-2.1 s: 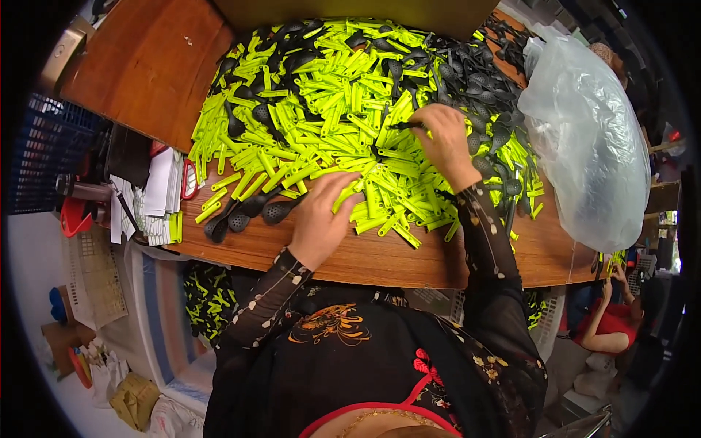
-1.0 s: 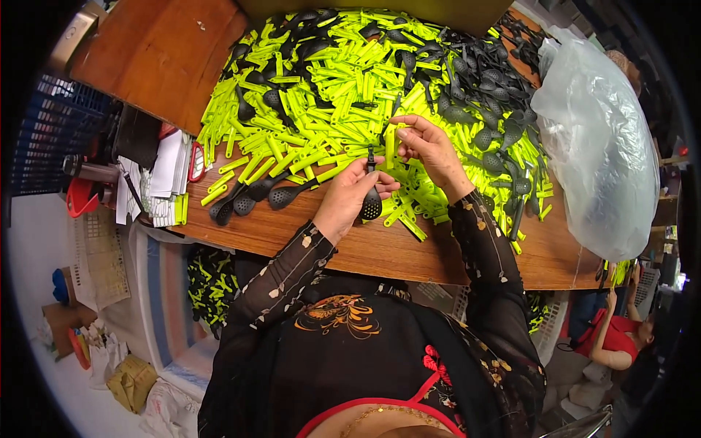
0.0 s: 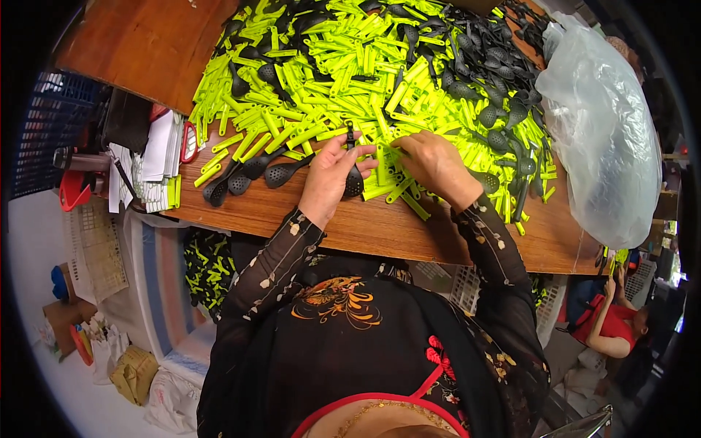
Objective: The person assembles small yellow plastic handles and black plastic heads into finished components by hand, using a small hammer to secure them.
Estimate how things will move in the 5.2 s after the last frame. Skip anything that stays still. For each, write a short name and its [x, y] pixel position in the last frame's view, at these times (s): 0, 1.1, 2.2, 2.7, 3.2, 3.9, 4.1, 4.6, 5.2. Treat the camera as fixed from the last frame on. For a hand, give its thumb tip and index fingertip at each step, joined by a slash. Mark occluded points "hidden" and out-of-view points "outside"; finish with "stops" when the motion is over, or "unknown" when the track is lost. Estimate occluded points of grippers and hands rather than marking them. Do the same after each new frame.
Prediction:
black slotted spoon head: [353, 181] [372, 152] [347, 203] [355, 193] [368, 147] hidden hidden hidden hidden
yellow plastic handle half: [383, 162] [391, 141] [359, 135] [366, 118] [370, 130] [366, 133] [377, 144] [379, 136] [360, 154]
yellow plastic handle cover: hidden hidden [383, 116] [380, 124] [380, 133] [371, 137] [378, 144] [379, 137] [360, 155]
left hand: [355, 148]/[360, 136] [375, 162]/[382, 147] [358, 158]/[368, 160] [365, 155]/[371, 141] [370, 158]/[377, 143] [375, 159]/[380, 148] [379, 160]/[382, 151] [376, 159]/[380, 155] [345, 169]/[343, 161]
right hand: [402, 158]/[401, 146] [396, 144]/[398, 134] [386, 123]/[387, 108] [394, 129]/[386, 124] [381, 135]/[382, 123] [375, 139]/[376, 129] [383, 138]/[381, 122] [384, 138]/[378, 114] [380, 151]/[375, 140]

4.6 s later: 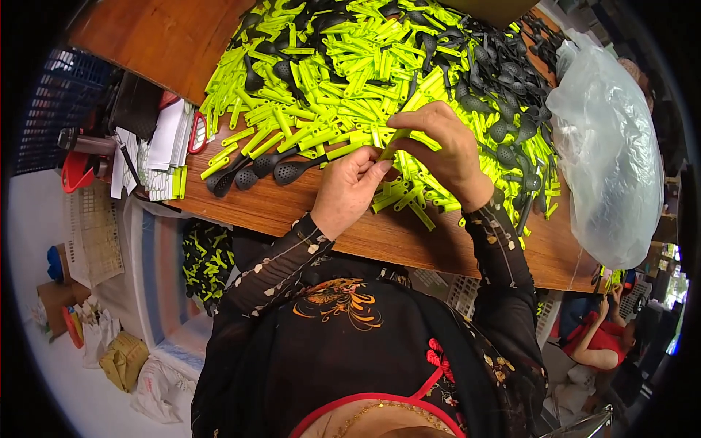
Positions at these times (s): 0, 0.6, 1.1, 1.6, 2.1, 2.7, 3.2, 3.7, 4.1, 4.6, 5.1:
yellow plastic handle half: [393, 143] [371, 159] [365, 148] [342, 150] stops
yellow plastic handle cover: [393, 143] [371, 159] [365, 149] [342, 150] stops
black slotted spoon head: hidden hidden [472, 94] [466, 98] [384, 116] [341, 132] [351, 156] [382, 148] [384, 157] [388, 159] [371, 202]
yellow plastic handle half: hidden hidden hidden hidden hidden [425, 135] [423, 132] [430, 121] [417, 132] [420, 133] [417, 152]
left hand: [387, 165]/[391, 162] [355, 172]/[353, 164] [363, 174]/[372, 148] [388, 170]/[392, 150] [393, 155]/[403, 148] [377, 149]/[383, 147] [376, 163]/[389, 138] [383, 164]/[394, 152] [387, 166]/[396, 152] [391, 168]/[399, 153] [388, 176]/[409, 171]
right hand: [398, 145]/[395, 121] [391, 157]/[386, 146] [473, 106]/[477, 92] [472, 111]/[474, 102] [401, 137]/[396, 127] [424, 140]/[420, 127] [426, 132]/[424, 123] [429, 122]/[427, 112] [416, 131]/[414, 120] [414, 136]/[412, 125] [412, 152]/[412, 143]

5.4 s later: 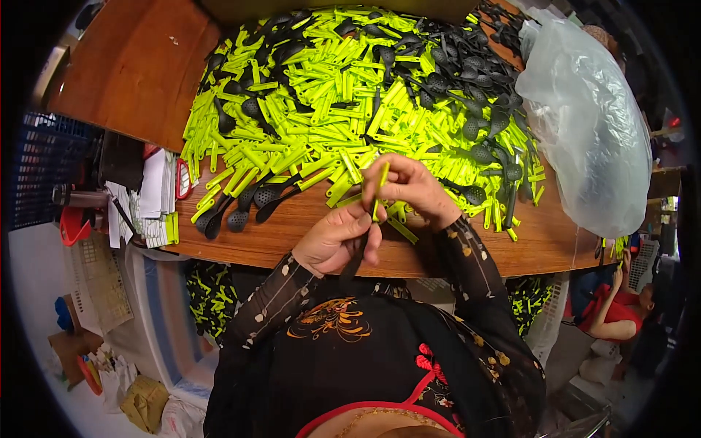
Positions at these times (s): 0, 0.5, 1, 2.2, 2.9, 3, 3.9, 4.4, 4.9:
black slotted spoon head: [354, 261] [347, 220] [351, 225] [348, 237] hidden hidden hidden [269, 221] [269, 221]
yellow plastic handle half: [380, 188] [346, 158] [362, 153] [372, 162] [368, 170] [368, 168] [313, 182] [309, 187] [309, 187]
yellow plastic handle cover: hidden hidden [366, 160] [375, 155] [368, 170] [368, 168] [313, 182] [309, 187] [309, 187]
black slotted spoon head: hidden hidden hidden hidden hidden hidden [428, 93] [418, 154] [333, 156]
left hand: [362, 216]/[384, 215] [351, 184]/[355, 174] [359, 185]/[366, 171] [366, 195]/[369, 184] [362, 191]/[364, 187] [361, 189]/[364, 186] [296, 189]/[292, 165] [369, 192]/[363, 162] [347, 179]/[360, 170]
right hand: [382, 184]/[375, 170] [407, 127]/[404, 122] [374, 168]/[367, 163] [379, 160]/[374, 150] [367, 174]/[361, 154] [369, 171]/[363, 142] [426, 99]/[434, 84] [418, 165]/[411, 150] [400, 160]/[399, 149]

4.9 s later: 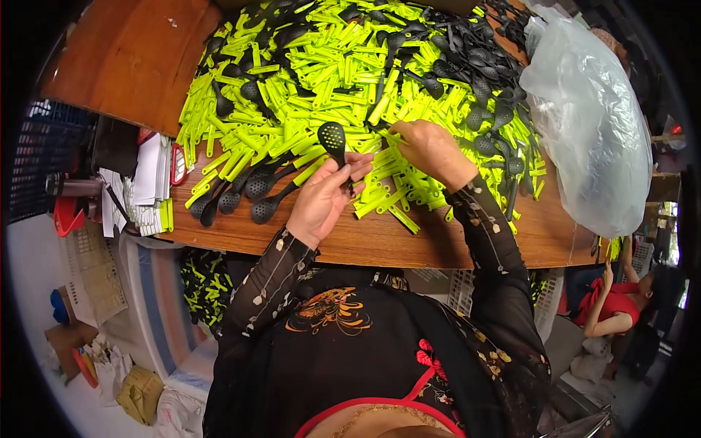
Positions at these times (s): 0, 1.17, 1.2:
black slotted spoon head: [333, 141] [317, 158] [317, 158]
left hand: [347, 166]/[360, 156] [339, 164]/[346, 162] [339, 164]/[347, 162]
right hand: [400, 147]/[400, 136] [383, 197]/[375, 194] [383, 197]/[375, 194]

